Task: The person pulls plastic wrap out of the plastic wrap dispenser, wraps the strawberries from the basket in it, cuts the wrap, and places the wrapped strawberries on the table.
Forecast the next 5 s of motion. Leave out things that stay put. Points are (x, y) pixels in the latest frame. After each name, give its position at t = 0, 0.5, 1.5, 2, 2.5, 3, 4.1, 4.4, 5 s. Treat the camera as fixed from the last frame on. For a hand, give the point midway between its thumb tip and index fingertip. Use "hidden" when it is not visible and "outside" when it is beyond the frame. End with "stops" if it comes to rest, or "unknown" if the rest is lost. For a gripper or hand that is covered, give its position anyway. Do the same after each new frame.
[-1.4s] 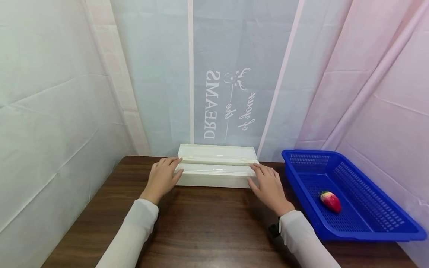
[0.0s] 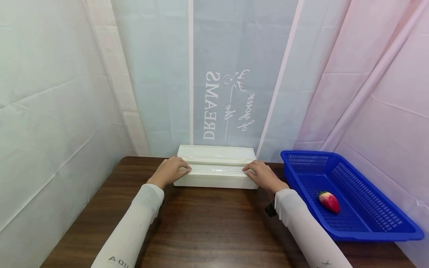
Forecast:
left hand: (193, 172) (192, 171) (192, 168) (193, 166) (193, 163) (191, 165) (192, 160) (192, 158) (192, 155)
right hand: (248, 173) (249, 173) (248, 172) (249, 170) (250, 166) (248, 164) (249, 163) (249, 161) (251, 158)

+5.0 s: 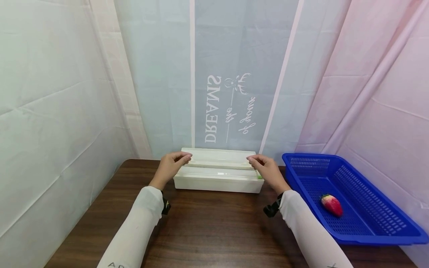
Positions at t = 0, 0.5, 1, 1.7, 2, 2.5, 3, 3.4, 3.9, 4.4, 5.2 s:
clear plastic wrap: (219, 166) (219, 164) (219, 163) (220, 162) (220, 161) (221, 160) (220, 159) (220, 158) (221, 157) stops
left hand: (193, 157) (193, 154) (192, 152) (192, 149) (192, 147) (192, 145) (191, 144) (190, 142) (190, 140) (190, 138) (189, 134)
right hand: (252, 160) (253, 157) (254, 155) (255, 152) (256, 150) (257, 148) (258, 147) (259, 145) (259, 144) (261, 142) (263, 140)

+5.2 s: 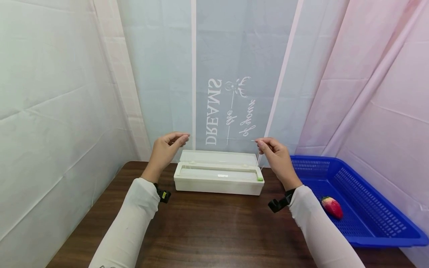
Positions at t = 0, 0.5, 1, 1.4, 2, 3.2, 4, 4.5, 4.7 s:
clear plastic wrap: (221, 156) (221, 155) (221, 154) (221, 153) (222, 150) (223, 146) (224, 144) stops
left hand: (190, 136) (189, 134) (189, 131) (188, 129) (187, 125) (186, 117) (186, 112) stops
right hand: (262, 142) (263, 139) (264, 137) (264, 134) (266, 131) (270, 124) (273, 119) (274, 115) (275, 114)

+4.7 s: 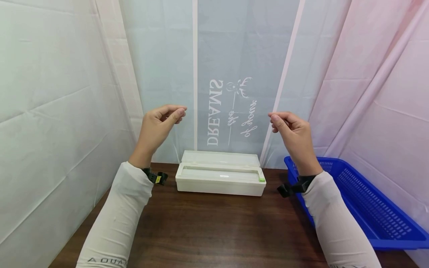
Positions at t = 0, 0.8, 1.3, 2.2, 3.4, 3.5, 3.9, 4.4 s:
clear plastic wrap: (225, 141) (224, 142) (225, 146) (225, 158) (224, 185) (224, 189) (224, 195) (223, 199)
left hand: (186, 109) (185, 111) (184, 117) (184, 128) (190, 160) (190, 166) (190, 179) (189, 188)
right hand: (276, 115) (278, 116) (280, 120) (281, 142) (271, 171) (270, 176) (267, 189) (266, 199)

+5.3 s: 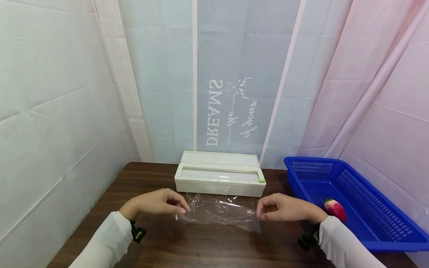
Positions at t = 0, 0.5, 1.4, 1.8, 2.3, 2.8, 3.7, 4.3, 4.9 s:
clear plastic wrap: (220, 210) (220, 216) (219, 227) stops
left hand: (188, 214) (189, 225) (192, 230) (189, 211) (192, 194) (201, 196) (191, 196) (196, 197) (197, 197)
right hand: (265, 220) (265, 233) (259, 241) (258, 229) (252, 206) (243, 202) (250, 205) (243, 204) (247, 204)

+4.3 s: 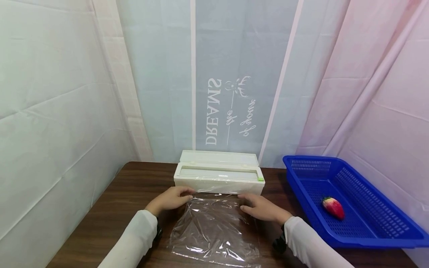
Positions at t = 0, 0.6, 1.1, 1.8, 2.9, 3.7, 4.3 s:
right hand: (243, 203) (246, 203) (247, 203) (247, 198) (256, 190) (274, 178) (293, 172)

